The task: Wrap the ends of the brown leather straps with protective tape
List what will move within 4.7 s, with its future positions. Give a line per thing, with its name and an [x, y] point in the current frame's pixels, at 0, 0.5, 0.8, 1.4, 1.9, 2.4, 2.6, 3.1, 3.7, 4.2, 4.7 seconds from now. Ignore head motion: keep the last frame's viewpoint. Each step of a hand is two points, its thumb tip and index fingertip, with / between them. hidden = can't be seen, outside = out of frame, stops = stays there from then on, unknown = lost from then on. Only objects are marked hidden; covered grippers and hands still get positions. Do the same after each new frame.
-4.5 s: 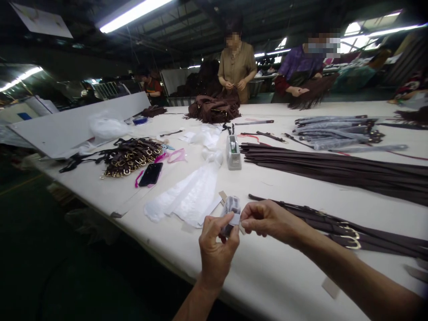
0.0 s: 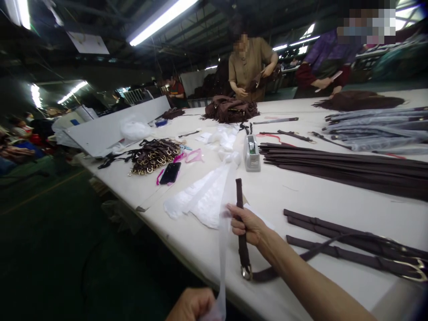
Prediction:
brown leather belt with gold buckle: [257, 276] [302, 295] [304, 289] [308, 275] [339, 241] [347, 252] [342, 256] [336, 269] [306, 278] [314, 290] [306, 292]
translucent plastic sleeve: [223, 254] [208, 287] [223, 254] [230, 242] [232, 258] [247, 280] [249, 284] [249, 285] [256, 296] [264, 294] [263, 291]
left hand: [224, 320]/outside [203, 235]/[217, 248] [237, 184]/[240, 189] [234, 236]/[231, 241] [243, 238]/[238, 247] [259, 265]/[247, 278] [261, 268]/[250, 282] [262, 268]/[258, 281] [276, 275]/[268, 289] [281, 291]/[275, 293] [271, 279]/[276, 285]
right hand: [228, 204]/[234, 210] [207, 288]/[210, 294] unknown

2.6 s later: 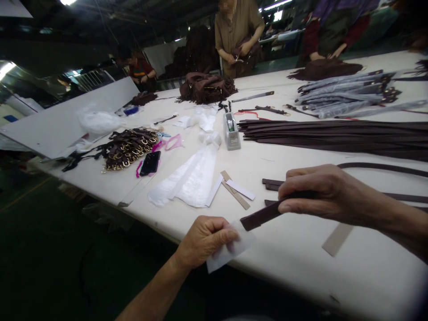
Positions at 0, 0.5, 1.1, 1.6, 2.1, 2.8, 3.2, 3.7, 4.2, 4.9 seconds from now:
brown leather belt with gold buckle: [294, 200] [291, 214] [270, 229] [276, 237] [270, 241] [267, 242] [272, 243] [266, 249] [270, 246] [264, 240]
translucent plastic sleeve: [229, 246] [229, 247] [236, 254] [244, 251] [243, 249] [253, 251] [252, 253] [253, 252] [254, 251] [251, 243]
left hand: [239, 231]/[231, 245] [240, 230]/[238, 242] [252, 234]/[247, 246] [257, 245]/[254, 248] [249, 238]/[254, 242] [266, 263]/[257, 256] [271, 274]/[256, 262] [272, 266]/[262, 260] [273, 273]/[263, 257] [271, 255]/[260, 238]
right hand: [280, 209]/[283, 207] [286, 219]/[286, 218] [266, 220]/[259, 218] [282, 248]/[285, 239] [277, 244]/[285, 243] [275, 249]/[278, 244] [277, 255]/[269, 240] [273, 261]/[275, 250] [281, 239]/[290, 247] [269, 237]/[284, 240]

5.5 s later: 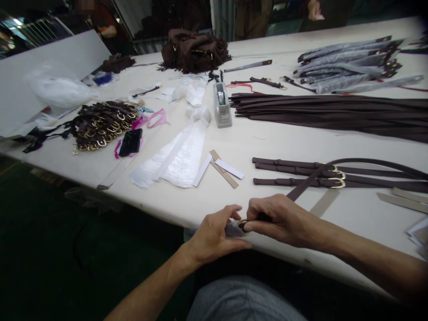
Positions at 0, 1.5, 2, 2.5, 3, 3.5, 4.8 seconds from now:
brown leather belt with gold buckle: [246, 225] [239, 223] [224, 211] [197, 194] [201, 199] [154, 240] [148, 204]
translucent plastic sleeve: [233, 229] [222, 231] [209, 221] [189, 235] [163, 254] [156, 253] [115, 211]
left hand: [250, 247]/[242, 218] [245, 242]/[245, 217] [226, 231]/[226, 223] [200, 222]/[200, 221] [196, 214]/[200, 219] [158, 171]/[164, 156] unknown
right hand: [248, 226]/[258, 227] [245, 223]/[247, 223] [246, 204]/[246, 198] [235, 166]/[245, 163] [236, 166]/[244, 168] [167, 171]/[165, 145] [153, 212]/[151, 206]

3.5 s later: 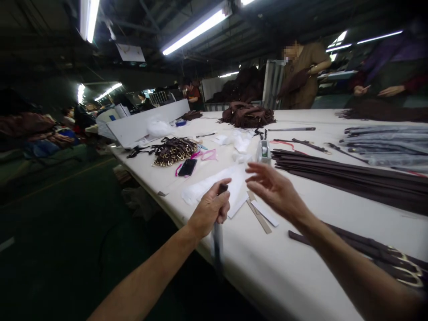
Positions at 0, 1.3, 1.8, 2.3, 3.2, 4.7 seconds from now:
brown leather belt with gold buckle: [219, 234] [224, 209] [213, 190] [235, 226] [215, 161] [237, 188]
translucent plastic sleeve: [219, 243] [210, 206] [198, 190] [235, 229] [215, 161] [238, 186]
left hand: [232, 193]/[233, 185] [226, 173]/[222, 188] [207, 182]/[234, 199] [195, 195]/[197, 196] [202, 30]/[248, 46] [260, 224]/[250, 210]
right hand: [240, 194]/[238, 180] [227, 214]/[225, 211] [211, 206]/[195, 205] [298, 266]/[289, 218] [222, 223]/[213, 216] unknown

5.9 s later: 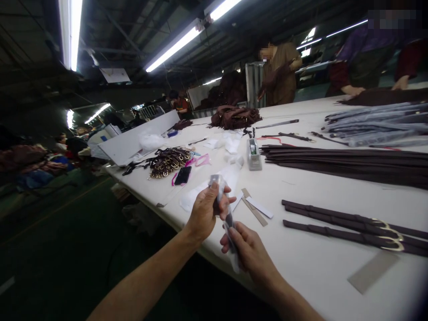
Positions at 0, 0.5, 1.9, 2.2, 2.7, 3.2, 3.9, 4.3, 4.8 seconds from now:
brown leather belt with gold buckle: [221, 201] [233, 221] [244, 218] [243, 223] [240, 222] [223, 222] [224, 209] [233, 212] [241, 218]
translucent plastic sleeve: [221, 201] [233, 219] [244, 217] [243, 221] [240, 220] [223, 222] [224, 209] [233, 212] [241, 218]
white and tan cardboard strip: [235, 202] [235, 202] [235, 202] [235, 202] [235, 202] [235, 202] [255, 224] [258, 231] [264, 235]
left hand: [215, 184]/[229, 192] [243, 230]/[240, 235] [247, 237]/[252, 232] [243, 237]/[246, 230] [245, 238]/[247, 231] [225, 238]/[226, 229] [220, 212]/[223, 209] [228, 218]/[231, 212] [238, 222]/[241, 213]
right hand: [228, 228]/[223, 241] [229, 240]/[230, 247] [250, 238]/[245, 226] [249, 239]/[246, 230] [250, 236]/[245, 228] [235, 203]/[234, 204] [251, 220]/[255, 229] [250, 225]/[260, 235] [254, 228]/[264, 237]

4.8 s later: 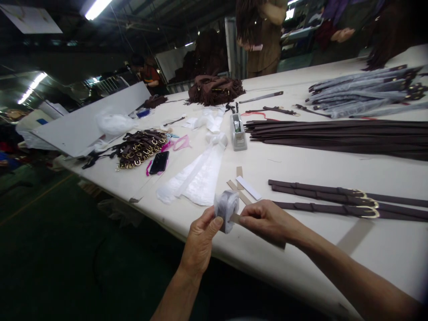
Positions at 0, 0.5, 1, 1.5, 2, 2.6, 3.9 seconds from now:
white and tan cardboard strip: [254, 229] [241, 247] [237, 222] [232, 217] [229, 219] [232, 222] [234, 221]
left hand: [223, 217]/[226, 204] [235, 224]/[235, 215] [233, 225]/[236, 210] [231, 215]/[234, 216] [231, 223]/[231, 222] [232, 225]/[233, 224] [234, 225]/[236, 220]
right hand: [242, 221]/[254, 230] [249, 246]/[231, 241] [244, 225]/[236, 223] [234, 219]/[232, 219] [233, 218]/[236, 224] [238, 220]/[234, 224] [240, 223]/[238, 226]

